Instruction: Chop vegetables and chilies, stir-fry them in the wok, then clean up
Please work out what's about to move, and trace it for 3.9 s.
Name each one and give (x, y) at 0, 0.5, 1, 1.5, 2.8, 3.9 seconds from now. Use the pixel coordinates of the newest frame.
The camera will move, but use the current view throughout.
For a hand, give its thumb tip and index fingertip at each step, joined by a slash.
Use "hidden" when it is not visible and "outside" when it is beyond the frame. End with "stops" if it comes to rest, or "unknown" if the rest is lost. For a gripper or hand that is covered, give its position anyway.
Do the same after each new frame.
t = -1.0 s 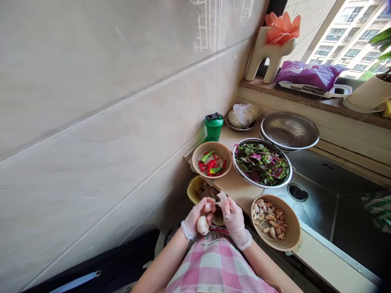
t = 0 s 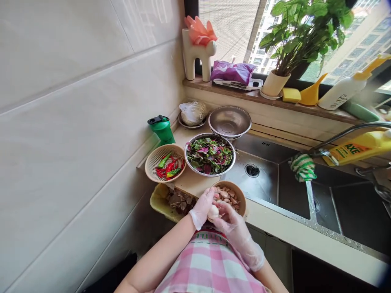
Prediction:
garlic bulb: (213, 212) (177, 213) (161, 218) (166, 219) (171, 211) (170, 212)
left hand: (214, 187)/(218, 190) (181, 222)/(181, 202) (161, 222)/(166, 210) (167, 225)/(171, 215) (169, 217)/(173, 209) (174, 219)/(172, 207)

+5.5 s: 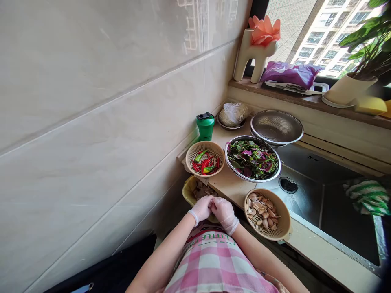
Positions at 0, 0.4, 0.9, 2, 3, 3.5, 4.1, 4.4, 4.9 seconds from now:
garlic bulb: (211, 206) (208, 203) (207, 203) (206, 203) (205, 204) (205, 204) (212, 211) (212, 206) (238, 206)
left hand: (211, 207)/(216, 205) (209, 211)/(214, 200) (208, 211)/(212, 204) (207, 210)/(210, 200) (211, 211)/(209, 201) (212, 214)/(213, 206) (220, 212)/(216, 206) (220, 211)/(214, 203) (246, 215)/(241, 200)

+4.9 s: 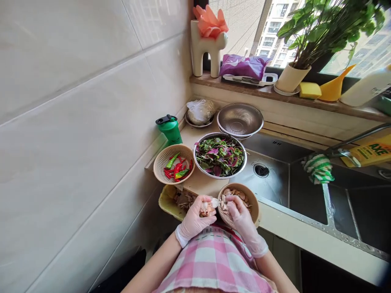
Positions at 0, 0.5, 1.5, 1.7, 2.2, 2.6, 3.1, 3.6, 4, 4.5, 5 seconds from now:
garlic bulb: (207, 209) (196, 217) (182, 219) (179, 215) (176, 213) (179, 209) (185, 210) (180, 215) (184, 216) (210, 211) (209, 207)
left hand: (215, 217)/(210, 202) (203, 218)/(202, 205) (190, 220)/(184, 218) (187, 217)/(182, 213) (184, 216)/(179, 212) (185, 212)/(179, 207) (178, 205)/(184, 200) (175, 208)/(180, 212) (180, 207)/(182, 213) (211, 206)/(212, 205) (214, 210)/(214, 202)
right hand: (228, 202)/(225, 199) (197, 210)/(196, 209) (189, 210)/(185, 213) (185, 210)/(185, 206) (181, 209)/(182, 207) (212, 202)/(208, 198) (182, 220)/(180, 214) (180, 217)/(176, 215) (184, 214)/(181, 216) (220, 207)/(220, 212) (212, 208)/(211, 202)

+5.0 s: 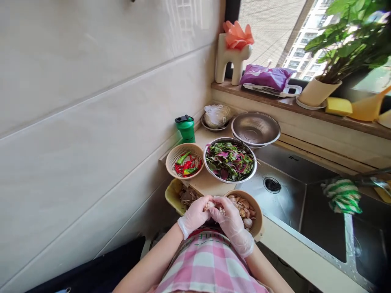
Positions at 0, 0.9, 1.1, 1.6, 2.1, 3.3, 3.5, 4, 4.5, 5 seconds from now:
garlic bulb: (210, 207) (180, 209) (175, 206) (181, 204) (222, 213) (235, 216) (239, 216) (239, 212) (238, 210) (235, 209)
left hand: (215, 211)/(216, 204) (182, 214)/(183, 205) (180, 212)/(179, 204) (185, 209)/(188, 198) (226, 216)/(226, 207) (239, 217)/(240, 210) (243, 218)/(244, 209) (236, 208)/(240, 204) (235, 201)/(239, 200) (234, 198)/(239, 203)
right hand: (213, 208)/(213, 202) (184, 205)/(184, 208) (181, 202)/(183, 206) (186, 201)/(181, 202) unknown

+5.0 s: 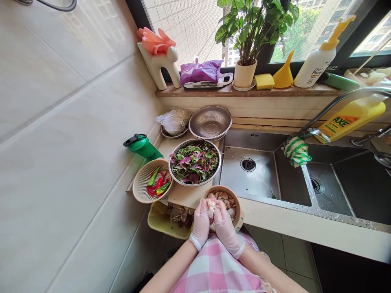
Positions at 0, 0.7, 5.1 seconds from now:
garlic bulb: (211, 208) (221, 210) hidden
left hand: (206, 199)/(214, 200) (221, 201)/(224, 207) unknown
right hand: (213, 207)/(210, 206) (220, 199)/(217, 205) unknown

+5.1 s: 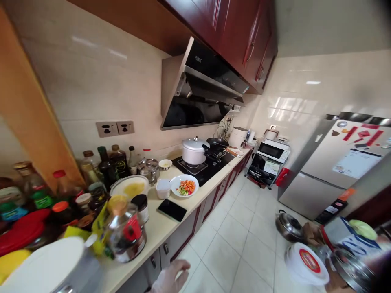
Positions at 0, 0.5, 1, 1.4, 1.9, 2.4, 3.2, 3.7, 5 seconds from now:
silver pressure cooker lid: (195, 144) (195, 144) (197, 145) (197, 146) (199, 138) (199, 136) (203, 137) (203, 136) (198, 140)

